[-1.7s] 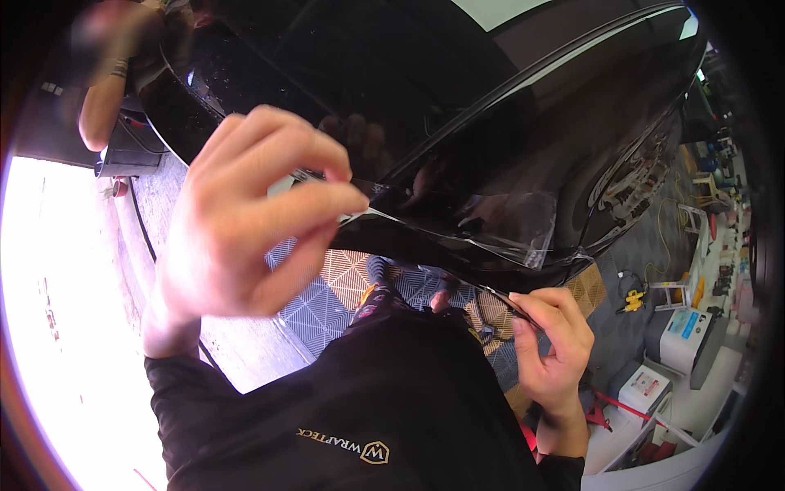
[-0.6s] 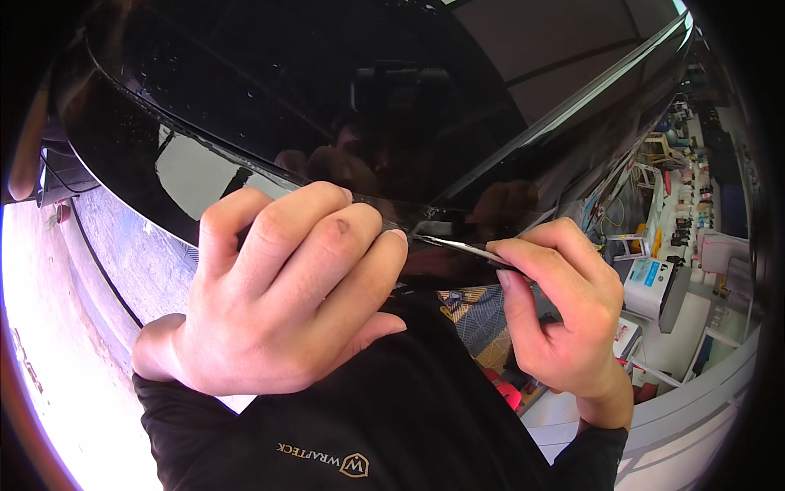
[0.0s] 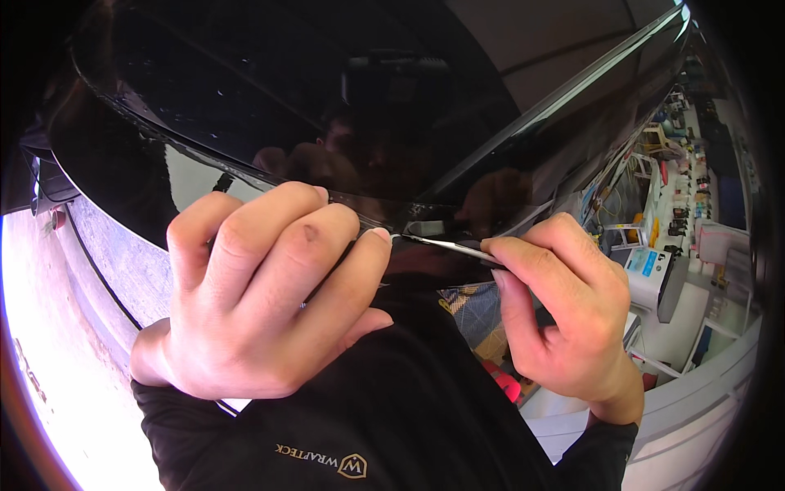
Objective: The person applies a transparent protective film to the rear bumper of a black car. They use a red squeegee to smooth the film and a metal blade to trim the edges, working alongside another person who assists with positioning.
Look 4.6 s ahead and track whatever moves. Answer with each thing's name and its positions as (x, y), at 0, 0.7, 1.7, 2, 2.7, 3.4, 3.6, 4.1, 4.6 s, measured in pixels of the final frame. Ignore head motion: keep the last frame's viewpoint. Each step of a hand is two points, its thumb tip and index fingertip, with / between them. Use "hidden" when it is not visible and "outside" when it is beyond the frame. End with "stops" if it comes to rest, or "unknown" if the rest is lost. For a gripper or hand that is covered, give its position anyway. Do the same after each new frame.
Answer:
metal snap-off utility knife: (469, 252) (479, 251) (491, 235) (494, 234) (490, 229) (501, 229) (505, 230) (509, 230) (514, 231)
transparent protective film: (527, 215) hidden (523, 195) (524, 194) (526, 192) (525, 191) (524, 191) (524, 188) (532, 188)
right hand: (514, 268)/(497, 247) (521, 265)/(507, 246) (535, 255)/(523, 233) (521, 251)/(513, 231) (531, 246)/(518, 226) (538, 249)/(530, 227) (536, 248)/(530, 228) (548, 248)/(536, 226) (543, 246)/(538, 228)

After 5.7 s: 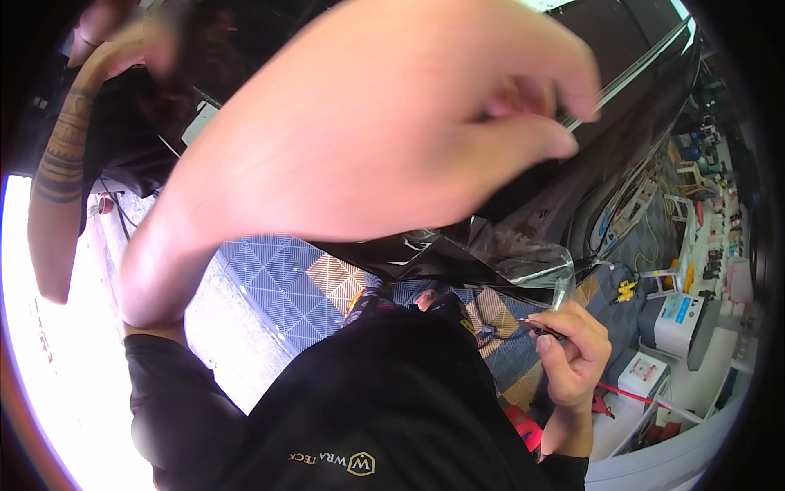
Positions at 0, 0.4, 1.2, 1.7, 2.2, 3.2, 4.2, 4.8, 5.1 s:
metal snap-off utility knife: (541, 328) (571, 344) (395, 336) (251, 334) (280, 298) hidden (272, 227) (274, 204) (282, 215)
red squeegee: hidden hidden hidden hidden hidden hidden (434, 160) (401, 133) (419, 119)
left hand: (509, 154)/(540, 116) (357, 348)/(346, 311) (232, 326)/(349, 302) (283, 391)/(350, 350) (299, 318)/(332, 305) (395, 352)/(418, 328) (292, 212)/(286, 141) (287, 190)/(275, 116) (286, 206)/(276, 126)
right hand: (539, 339)/(535, 318) (566, 357)/(555, 338) (362, 366)/(384, 323) (296, 369)/(307, 338) (453, 425)/(455, 424) (520, 463)/(529, 463) (415, 170)/(406, 141) (385, 162)/(383, 136) (420, 153)/(429, 146)

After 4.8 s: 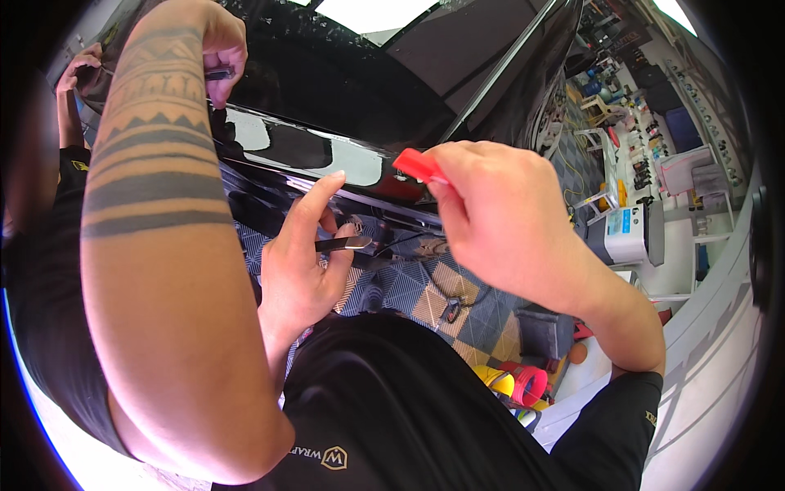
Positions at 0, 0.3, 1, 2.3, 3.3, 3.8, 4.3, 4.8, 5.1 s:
metal snap-off utility knife: (341, 243) (349, 250) (304, 335) (458, 317) (544, 168) (534, 172) (517, 182) (524, 197) (520, 198)
red squeegee: (421, 167) (438, 157) (443, 337) (539, 411) (573, 316) stops
left hand: (338, 230)/(331, 169) (343, 243)/(334, 177) (310, 340)/(304, 338) (477, 316)/(469, 306) (520, 204)/(522, 179) (514, 207)/(518, 185) (509, 206)/(517, 184) (502, 221)/(510, 193) (500, 225)/(507, 186)
right hand: (450, 192)/(445, 176) (470, 183)/(472, 177) (460, 343)/(450, 336) (588, 370)/(607, 354) (541, 184)/(536, 177) (530, 177)/(528, 170) (520, 172)/(523, 167) (513, 176)/(522, 170) (511, 183)/(520, 170)

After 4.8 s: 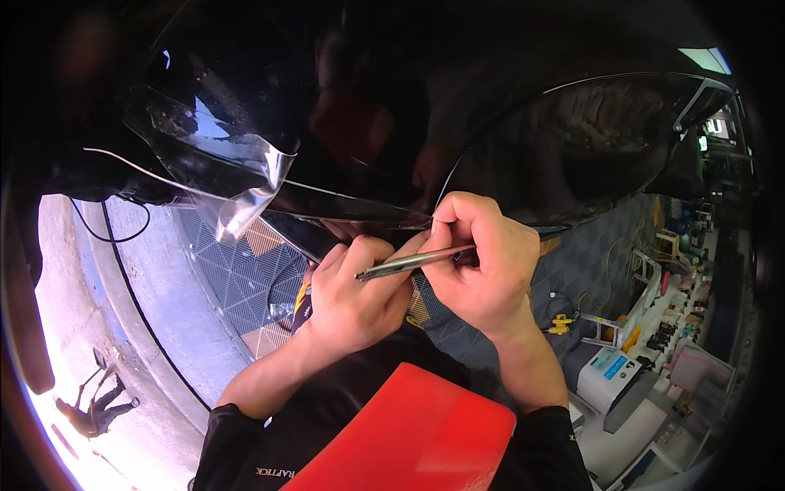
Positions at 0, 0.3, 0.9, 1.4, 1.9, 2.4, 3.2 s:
metal snap-off utility knife: (415, 260) (406, 256) (433, 265) (426, 287) (305, 310) (268, 249) hidden
red squeegee: (411, 438) (411, 438) (411, 438) (411, 438) (411, 438) (372, 206) (390, 229)
left hand: (393, 269)/(420, 240) (368, 271)/(400, 222) (357, 273)/(380, 190) (333, 257)/(347, 166) (355, 302)/(381, 267) (282, 235)/(283, 186) (287, 255)/(294, 209)
right hand: (430, 215)/(440, 214) (423, 224)/(437, 211) (436, 224)/(447, 215) (413, 264)/(423, 256) (340, 333)/(342, 292) (383, 249)/(374, 167) (394, 278)/(377, 205)

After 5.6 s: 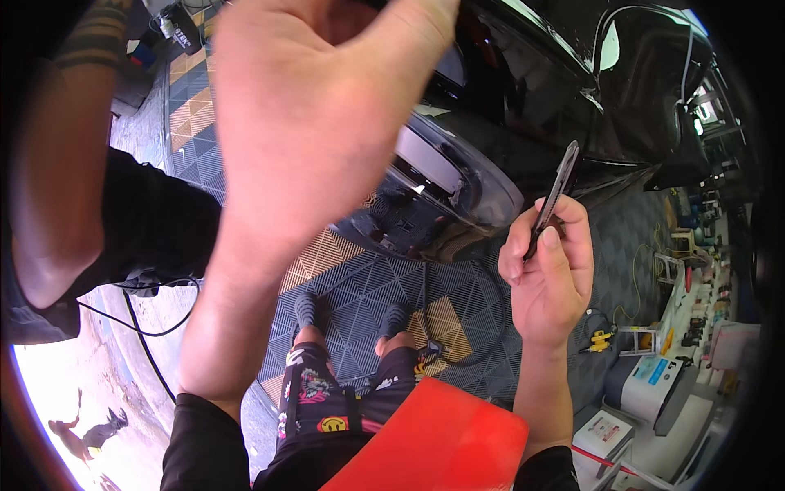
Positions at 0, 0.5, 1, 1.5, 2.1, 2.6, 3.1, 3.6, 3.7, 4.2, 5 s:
metal snap-off utility knife: (554, 194) (580, 184) (592, 158) (590, 103) (577, 76) (556, 64) (544, 68) (554, 71) (554, 71) (565, 79) (590, 101)
left hand: (456, 16)/outside (451, 6)/outside (468, 37)/(432, 2) (467, 39)/(420, 2) (464, 35)/outside (467, 37)/outside (466, 34)/outside (471, 32)/outside (474, 32)/outside (506, 19)/outside (462, 23)/outside
right hand: (552, 235)/(540, 201) (563, 234)/(568, 180) (579, 206)/(582, 161) (610, 149)/(601, 97) (584, 93)/(596, 71) (572, 88)/(580, 63) (563, 99)/(568, 72) (577, 104)/(582, 78) (578, 104)/(584, 78) (582, 108)/(589, 82) (605, 125)/(611, 101)

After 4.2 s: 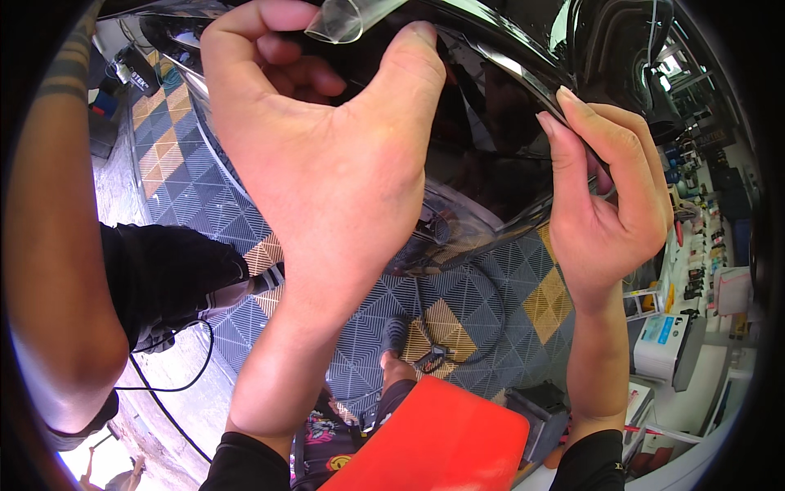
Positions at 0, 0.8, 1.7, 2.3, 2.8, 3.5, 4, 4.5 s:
metal snap-off utility knife: (535, 86) (563, 105) (593, 127) (602, 133) (588, 146) (570, 130) (576, 123) (575, 110)
transparent protective film: (350, 18) (334, 20) outside (305, 17) (300, 15) (267, 19) (267, 29) (265, 43)
left hand: (466, 38)/outside (417, 52)/(308, 8) (373, 51)/(325, 13) (381, 77)/(324, 38) (377, 89)/(279, 74) (330, 92)/(252, 77) (337, 96)/(255, 99) (348, 123)/(247, 114)
right hand: (555, 114)/(562, 88) (580, 126)/(586, 103) (601, 150)/(612, 131) (622, 149)/(630, 128) (615, 165)/(624, 141) (593, 139)/(601, 111) (604, 121)/(603, 94) (609, 99)/(601, 74)

